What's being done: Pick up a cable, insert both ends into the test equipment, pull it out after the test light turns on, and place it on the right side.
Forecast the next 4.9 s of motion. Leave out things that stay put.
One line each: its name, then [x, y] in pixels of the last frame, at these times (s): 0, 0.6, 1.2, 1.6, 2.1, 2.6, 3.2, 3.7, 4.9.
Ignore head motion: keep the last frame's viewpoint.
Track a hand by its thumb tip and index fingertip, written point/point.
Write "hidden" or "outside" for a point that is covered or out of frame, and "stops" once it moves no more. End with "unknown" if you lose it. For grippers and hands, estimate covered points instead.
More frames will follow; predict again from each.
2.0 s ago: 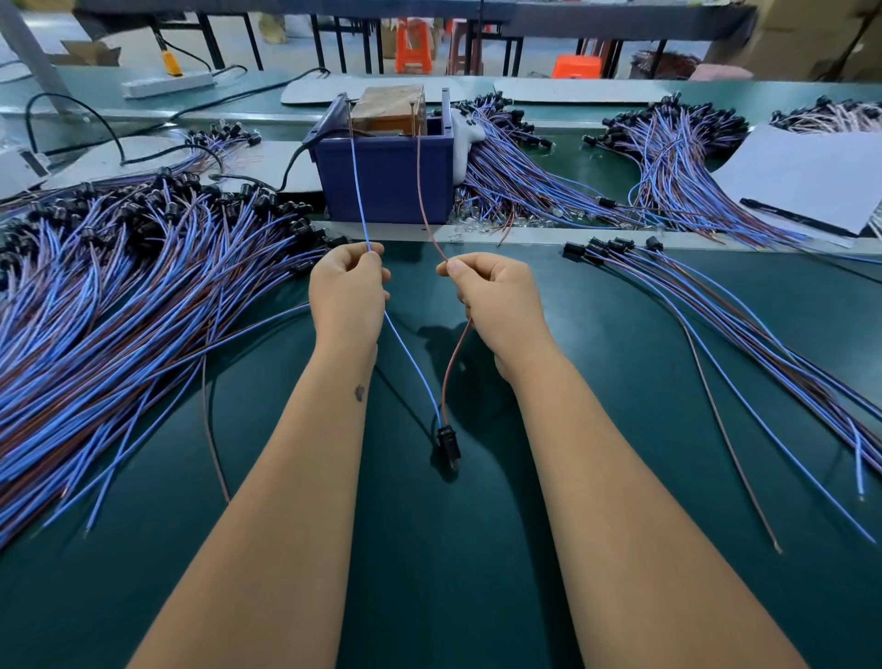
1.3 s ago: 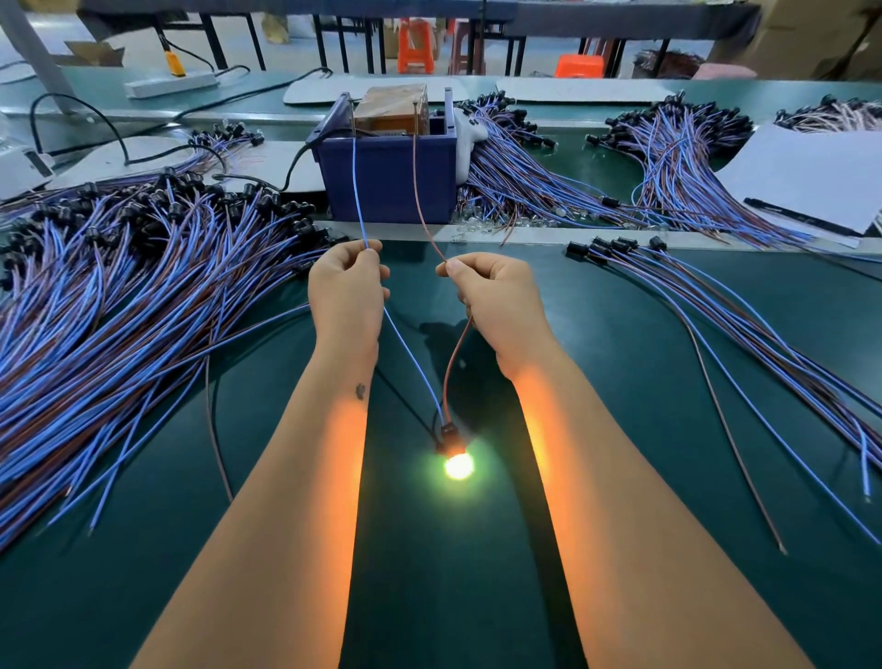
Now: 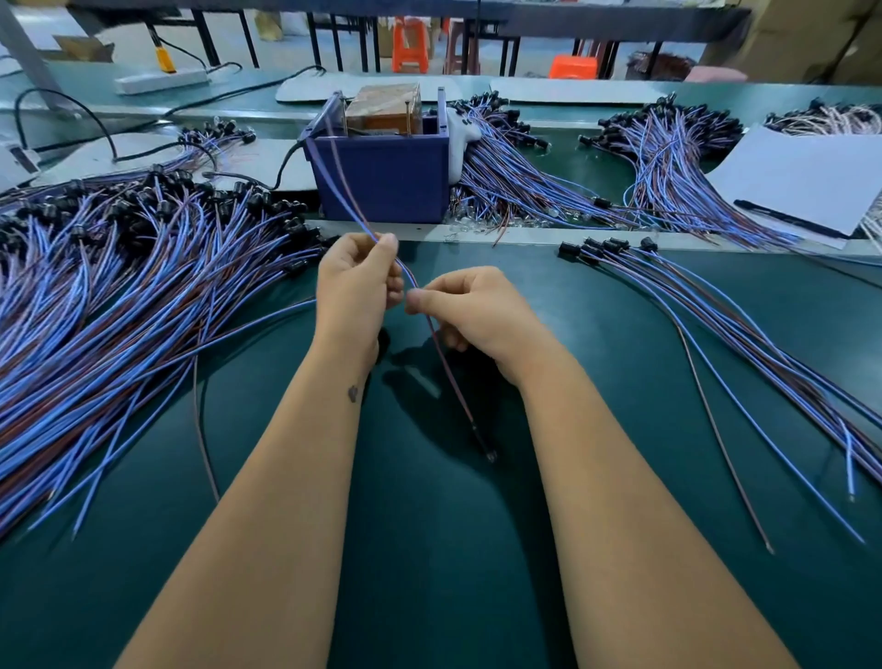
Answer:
blue and brown cable with bulb socket: [411, 283] [501, 351] [665, 332] [716, 363] stops
blue and brown cable with bulb socket: [168, 364] [168, 364] [168, 364] [168, 364] [190, 352] [278, 309] [414, 207] [399, 277] [402, 297]
left hand: [388, 241]/[387, 253] [487, 349]/[511, 337] [489, 337]/[504, 334] [457, 287]/[471, 284] [351, 293]/[364, 269] [462, 239]/[497, 287] [422, 266]/[437, 270] [393, 244]/[398, 234] [404, 250]/[425, 239]
right hand: [407, 295]/[413, 315] [516, 258]/[497, 239] [584, 292]/[579, 308] [576, 278]/[590, 269] [410, 292]/[401, 286] [465, 238]/[450, 277] [457, 256]/[450, 243] [424, 321]/[410, 324] [400, 259]/[398, 264]

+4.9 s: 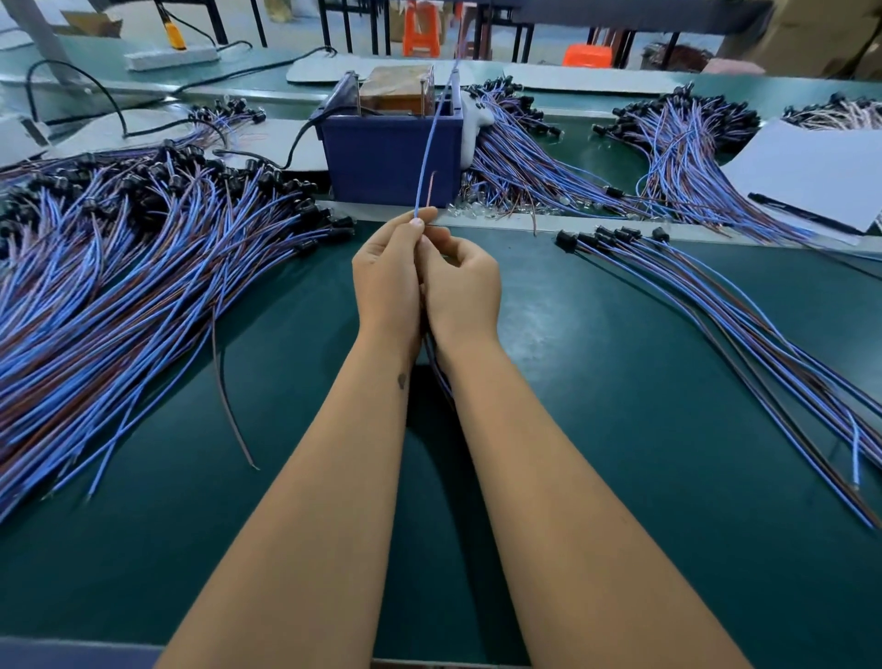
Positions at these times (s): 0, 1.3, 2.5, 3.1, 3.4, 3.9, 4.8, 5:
blue and brown cable with bulb socket: [420, 269] [380, 285] [373, 290] [383, 295] [383, 297] [380, 295] [422, 278] [415, 268]
left hand: [416, 231]/[438, 220] [360, 239]/[379, 228] [347, 237]/[360, 219] [366, 238]/[382, 228] [365, 241]/[380, 229] [362, 240]/[375, 226] [427, 238]/[446, 232] [413, 228]/[430, 224]
right hand: [412, 241]/[410, 245] [470, 235]/[463, 228] [446, 243]/[437, 240] [445, 245]/[437, 240] [444, 245]/[436, 241] [444, 246]/[434, 241] [423, 260]/[418, 267] [414, 273]/[413, 289]

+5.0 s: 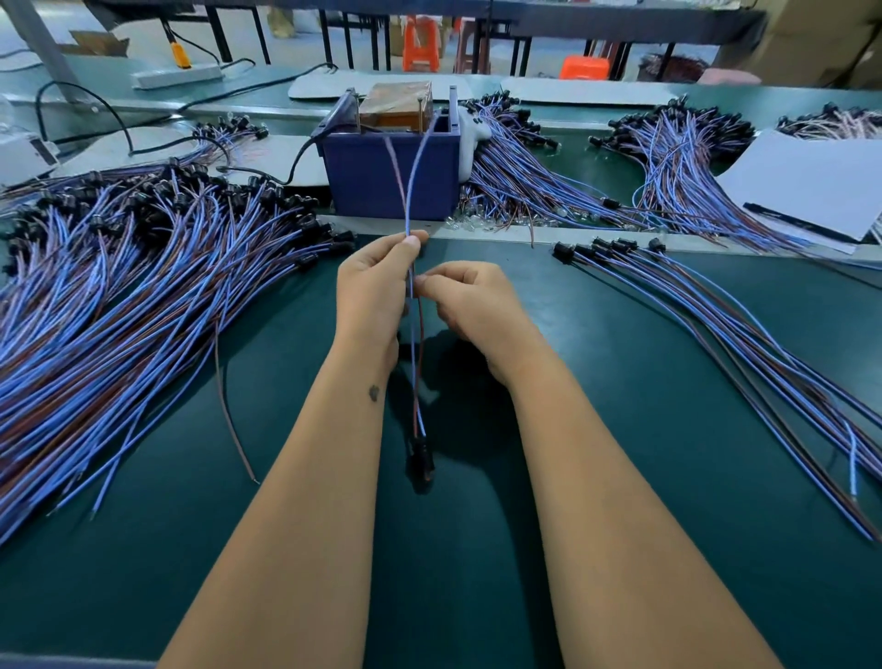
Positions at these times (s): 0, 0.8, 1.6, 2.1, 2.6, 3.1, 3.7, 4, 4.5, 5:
blue and brown cable with bulb socket: [412, 283] [485, 300] [725, 340] [724, 361] stops
blue and brown cable with bulb socket: hidden hidden hidden hidden [202, 346] [278, 291] [475, 229] [453, 257] [444, 272] [483, 279]
left hand: [412, 241]/[428, 237] [503, 293]/[509, 303] [516, 332]/[528, 326] [430, 269]/[452, 261] [324, 279]/[306, 269] [416, 257]/[436, 247] [492, 277]/[479, 327] [425, 252]/[448, 256] [438, 254]/[454, 258] [409, 248]/[429, 249]
right hand: [412, 285]/[412, 301] [517, 262]/[525, 227] [661, 296]/[657, 289] [465, 284]/[456, 277] [463, 292]/[458, 286] [480, 264]/[456, 259] [487, 247]/[486, 234] [452, 263]/[446, 257] [432, 271]/[428, 280] [477, 251]/[474, 248]

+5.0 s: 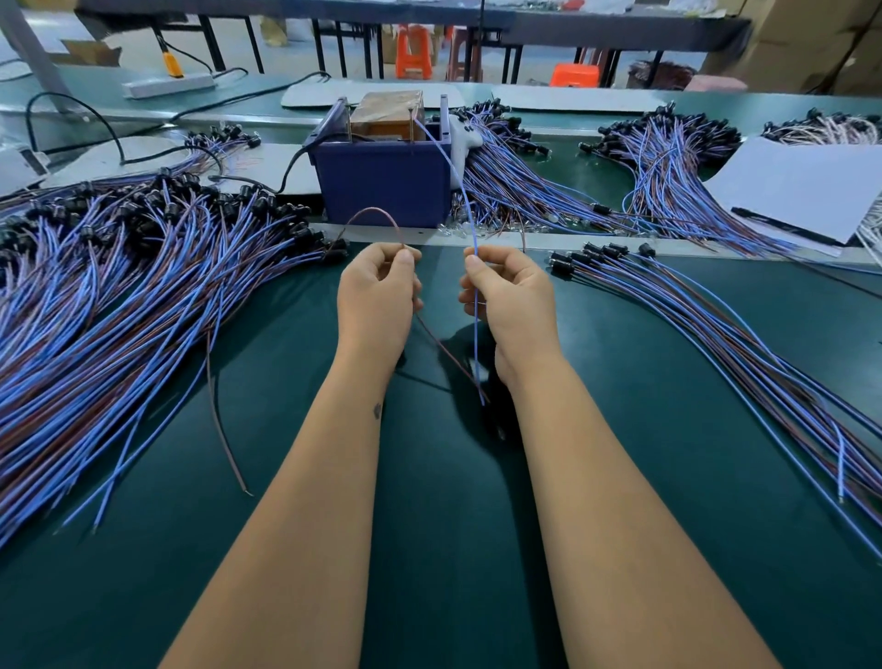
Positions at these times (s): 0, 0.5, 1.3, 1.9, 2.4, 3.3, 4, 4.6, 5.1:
blue and brown cable with bulb socket: [475, 287] [473, 290] [473, 291] [481, 289] [480, 291] [455, 298] [418, 253] [466, 305] [590, 346]
left hand: [401, 256]/[421, 257] [401, 240]/[426, 248] [350, 240]/[372, 238] [343, 266]/[358, 255] [339, 266]/[353, 256] [403, 257]/[416, 260] [369, 231]/[376, 242] [480, 305]/[487, 315] [480, 348]/[530, 354]
right hand: [469, 259]/[465, 256] [470, 261]/[462, 251] [474, 281]/[462, 273] [481, 277]/[468, 273] [481, 280]/[468, 272] [451, 283]/[437, 277] [445, 281]/[434, 290] [514, 272]/[507, 255] [570, 297]/[540, 295]

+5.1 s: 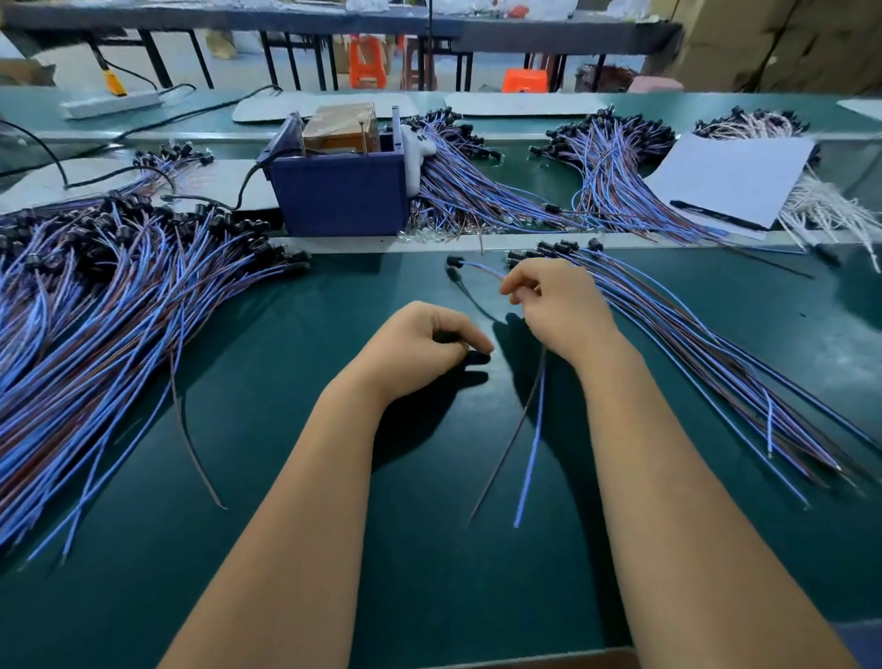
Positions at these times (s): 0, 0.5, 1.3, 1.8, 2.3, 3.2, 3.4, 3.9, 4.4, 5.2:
blue and brown cable with bulb socket: [546, 338] [660, 337] [660, 337] hidden hidden hidden hidden hidden hidden hidden
blue and brown cable with bulb socket: hidden hidden hidden [187, 353] [326, 282] [399, 297] [406, 304] [418, 299] stops
left hand: [445, 348]/[491, 350] [400, 304]/[436, 296] [285, 307]/[248, 281] [292, 273]/[303, 269] [393, 239]/[399, 298] [370, 273]/[394, 275] [390, 278]/[417, 291] [339, 264]/[357, 262] [316, 269]/[332, 260] [312, 268]/[332, 260]
right hand: [526, 294]/[498, 294] [493, 276]/[490, 269] [381, 312]/[363, 317] [389, 304]/[370, 310] [434, 254]/[398, 276] [391, 295]/[379, 300] [396, 295]/[383, 298] [414, 273]/[402, 278] [422, 271]/[411, 276] [424, 272]/[415, 278]

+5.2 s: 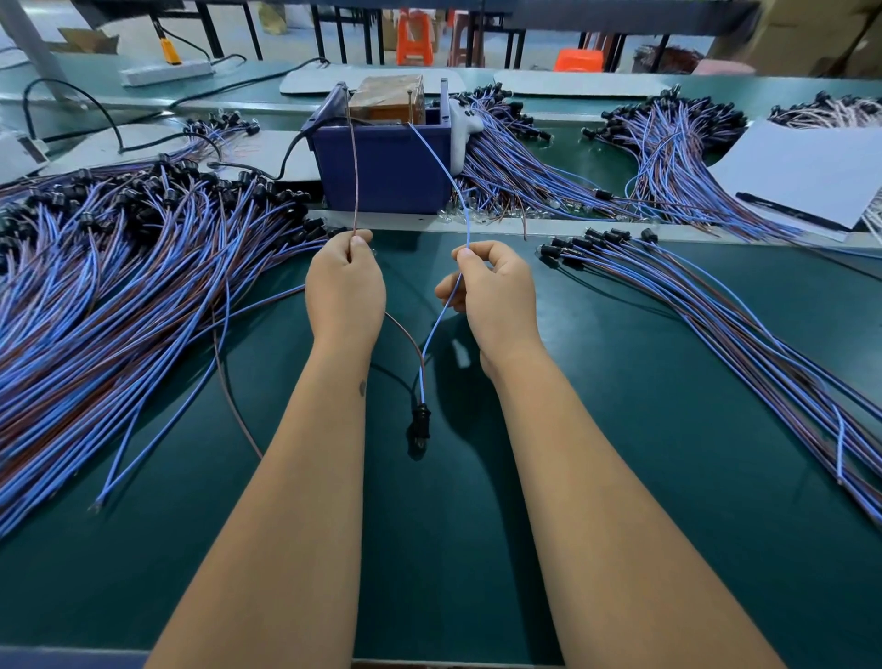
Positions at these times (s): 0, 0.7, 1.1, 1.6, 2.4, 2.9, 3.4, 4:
blue and brown cable with bulb socket: [460, 277] [460, 277] [451, 283] [403, 252] [509, 316] [519, 357] [701, 347] [692, 336]
left hand: [349, 241]/[370, 234] [348, 238]/[369, 233] [392, 242]/[418, 242] [391, 225]/[392, 235] [505, 334]/[531, 298] [469, 313]/[512, 308] [472, 307]/[516, 308] [353, 285]/[313, 215]
right hand: [464, 252]/[454, 257] [466, 251]/[456, 257] [446, 257]/[437, 264] [412, 274]/[415, 300] [525, 260]/[530, 240] [502, 279]/[487, 263] [674, 271]/[638, 260] [429, 283]/[416, 291]

